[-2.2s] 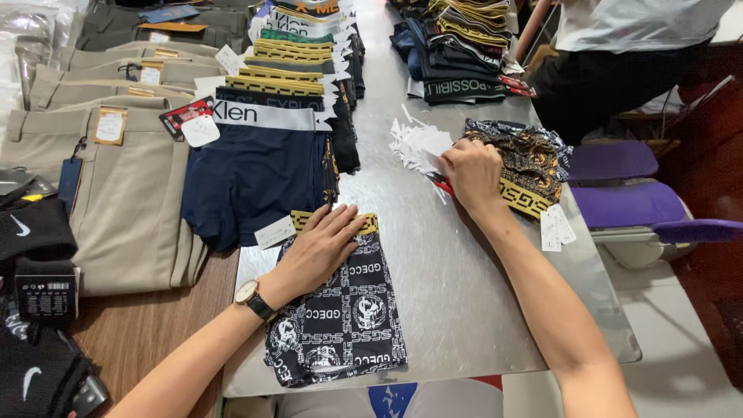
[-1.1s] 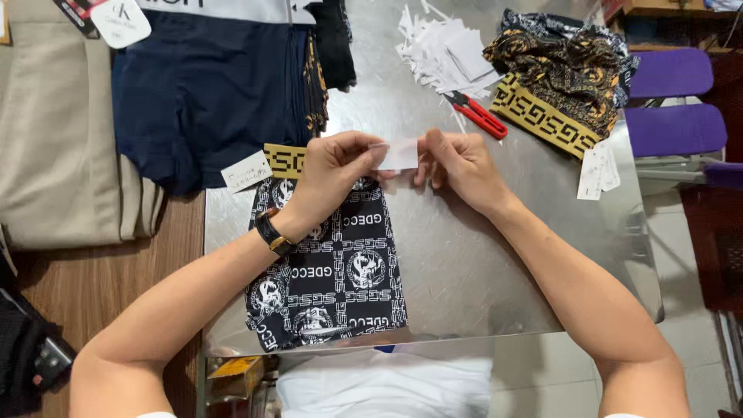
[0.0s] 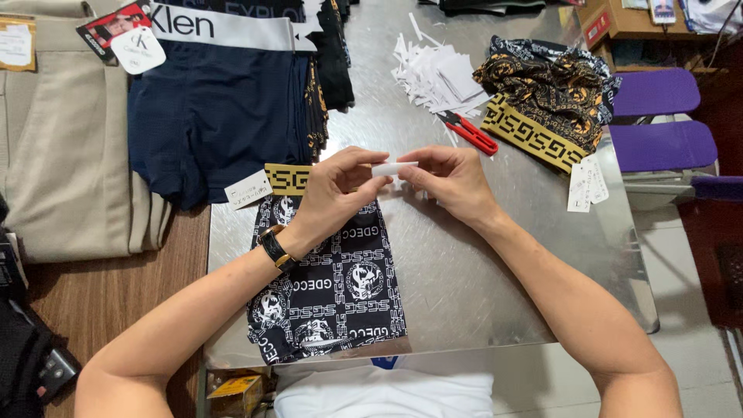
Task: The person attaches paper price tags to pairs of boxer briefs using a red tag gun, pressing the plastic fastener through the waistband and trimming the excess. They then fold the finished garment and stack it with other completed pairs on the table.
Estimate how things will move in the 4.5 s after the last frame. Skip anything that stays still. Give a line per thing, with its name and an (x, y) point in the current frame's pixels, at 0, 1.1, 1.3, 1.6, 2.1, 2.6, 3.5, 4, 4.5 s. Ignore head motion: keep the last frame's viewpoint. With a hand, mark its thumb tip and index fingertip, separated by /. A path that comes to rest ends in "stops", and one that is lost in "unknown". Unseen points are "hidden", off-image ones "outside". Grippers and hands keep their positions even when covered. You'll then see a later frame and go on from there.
small white paper slip: (394, 168) (392, 171) (390, 165) (385, 166) (377, 163) (376, 161) (382, 172) (372, 172) (374, 173)
left hand: (377, 181)/(386, 161) (370, 164)/(379, 166) (369, 168)/(377, 169) (367, 165)/(377, 171) (363, 162)/(372, 166) (369, 174)/(371, 152) (368, 171)/(372, 167) (365, 171)/(369, 169) (361, 168)/(366, 166)
right hand: (404, 172)/(399, 164) (408, 177)/(399, 157) (406, 167)/(397, 168) (404, 167)/(414, 155) (394, 171)/(391, 157) (392, 170)/(389, 159) (396, 169)/(393, 162) (379, 172)/(378, 163) (391, 156)/(391, 154)

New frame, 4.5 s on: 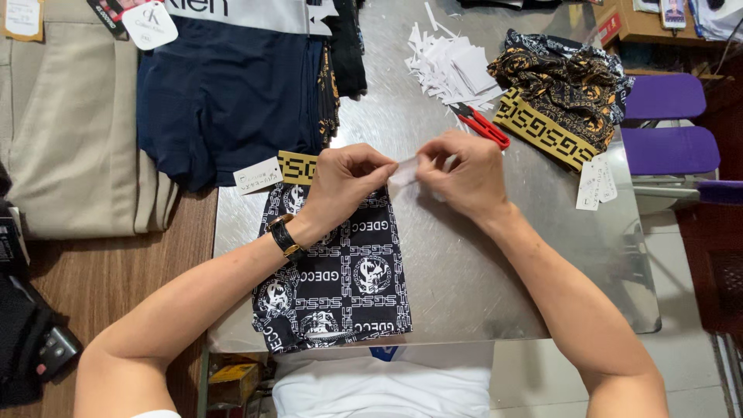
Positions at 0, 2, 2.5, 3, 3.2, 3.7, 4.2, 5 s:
small white paper slip: (403, 173) (378, 150) (378, 141) (372, 150) (372, 149) (369, 140) (379, 67) (381, 77)
red thread snips: (481, 125) (481, 125) (481, 125) (481, 125) (481, 125) (471, 109) (417, 92) (401, 119)
left hand: (390, 167)/(394, 165) (372, 155)/(375, 153) (372, 150)/(375, 146) (367, 152)/(370, 151) (365, 152)/(370, 148) (365, 149)/(369, 137) (379, 85)/(381, 66) (382, 94)/(380, 76)

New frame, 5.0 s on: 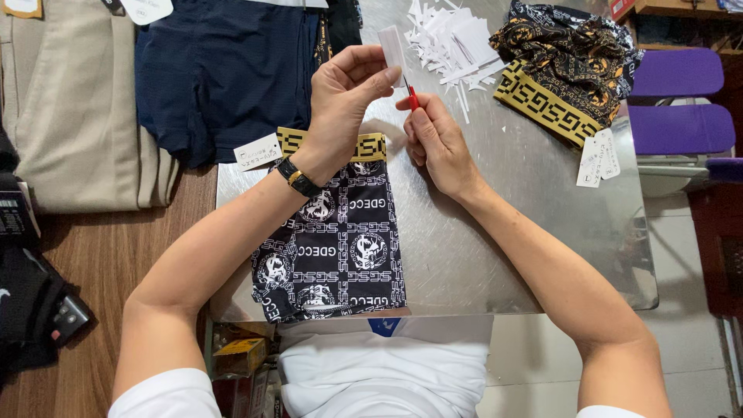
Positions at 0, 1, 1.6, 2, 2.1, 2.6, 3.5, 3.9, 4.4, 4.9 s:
small white paper slip: (392, 55) (387, 72) (373, 81) (384, 79) (386, 78) (402, 74) (407, 86) stops
red thread snips: (412, 99) (411, 110) (397, 117) (404, 116) (408, 112) (415, 102) (418, 100) stops
left hand: (393, 73)/(391, 53) (392, 91)/(388, 79) (370, 96)/(365, 75) (383, 97)/(378, 87) (389, 96)/(383, 87) (400, 84)/(398, 65) (407, 97)/(405, 80) (408, 101)/(408, 85) (409, 106)/(409, 91) (405, 101)/(403, 85)
right hand: (418, 111)/(398, 111) (420, 118)/(402, 119) (400, 131)/(387, 132) (408, 130)/(396, 121) (419, 123)/(401, 123) (420, 114)/(405, 119) (423, 112)/(407, 115) (423, 112)/(406, 115) (424, 111)/(408, 117) (426, 104)/(413, 114)

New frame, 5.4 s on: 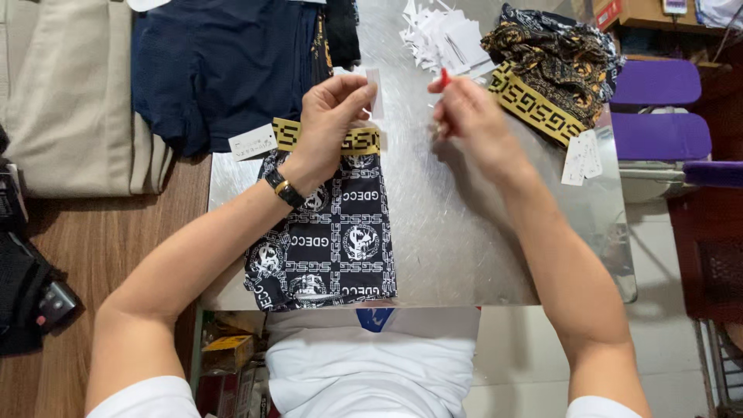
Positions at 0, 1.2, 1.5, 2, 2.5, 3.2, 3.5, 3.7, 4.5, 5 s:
small white paper slip: (375, 93) (383, 104) (383, 105) (384, 110) (384, 113) (385, 124) (384, 126) (372, 117) (391, 133) (385, 91)
red thread snips: (442, 80) (392, 108) (391, 109) (394, 111) (395, 112) (397, 114) (397, 115) (406, 103) (425, 103) (438, 101)
left hand: (371, 88)/(375, 86) (375, 100)/(382, 97) (375, 101)/(382, 96) (376, 103)/(384, 101) (378, 107)/(385, 106) (381, 115)/(388, 115) (381, 117)/(388, 115) (373, 105)/(380, 105) (389, 133)/(396, 129) (369, 102)/(373, 103)
right hand: (443, 91)/(426, 96) (396, 117)/(379, 122) (398, 116)/(379, 124) (401, 117)/(385, 131) (405, 115)/(390, 136) (407, 116)/(398, 140) (407, 117)/(401, 142) (413, 106)/(405, 129) (404, 126)/(414, 118) (403, 114)/(416, 100)

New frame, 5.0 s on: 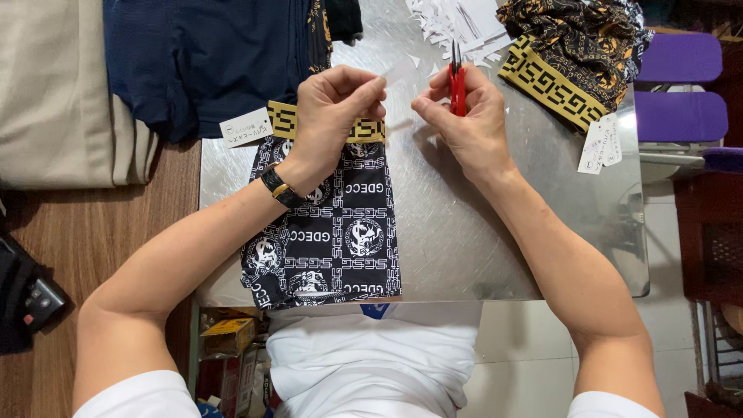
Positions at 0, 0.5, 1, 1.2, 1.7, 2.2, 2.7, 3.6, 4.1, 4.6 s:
small white paper slip: (397, 72) (404, 91) (381, 80) (377, 73) (377, 74) (377, 74) (377, 76) (385, 86) (363, 68) (390, 99)
red thread snips: (457, 84) (458, 91) (445, 75) (418, 102) (411, 103) (410, 104) (408, 95) (416, 105) (441, 98) (439, 85)
left hand: (379, 85)/(383, 86) (385, 88)/(392, 89) (386, 88)/(396, 86) (377, 79)/(388, 75) (378, 78)/(389, 76) (378, 78)/(390, 76) (379, 78)/(392, 80) (386, 91)/(395, 95) (370, 73)/(380, 71) (392, 106)/(403, 90)
right hand: (417, 99)/(432, 82) (423, 94)/(424, 97) (437, 83)/(415, 93) (430, 85)/(402, 109) (421, 91)/(400, 116) (420, 92)/(400, 117) (421, 96)/(407, 123) (425, 99)/(417, 131) (443, 72)/(427, 107) (434, 79)/(422, 105)

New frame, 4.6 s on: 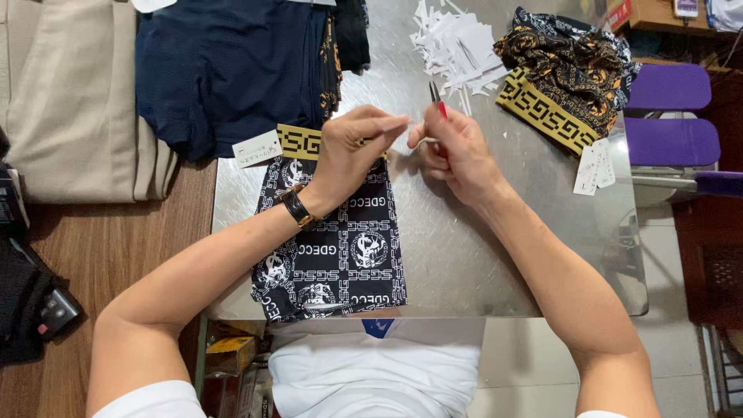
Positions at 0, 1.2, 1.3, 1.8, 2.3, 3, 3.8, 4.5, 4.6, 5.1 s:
small white paper slip: (395, 125) (399, 135) (393, 121) (391, 96) (392, 100) (398, 114) (398, 120) (392, 113) stops
red thread snips: (440, 113) (445, 124) (436, 129) (409, 126) (407, 128) (424, 143) (413, 139) (411, 126) stops
left hand: (396, 132)/(407, 117) (396, 127)/(401, 128) (387, 115)/(393, 114) (380, 105)/(387, 100) (382, 106)/(389, 104) (389, 115)/(393, 118) (390, 119)/(395, 123) (383, 107)/(388, 112) stops
right hand: (435, 108)/(424, 131) (443, 112)/(431, 131) (444, 112)/(422, 135) (420, 126)/(404, 145) (418, 127)/(403, 149) (425, 131)/(417, 158) (423, 133)/(417, 161) (408, 137)/(419, 122) (407, 138)/(418, 121) (403, 142)/(417, 119)

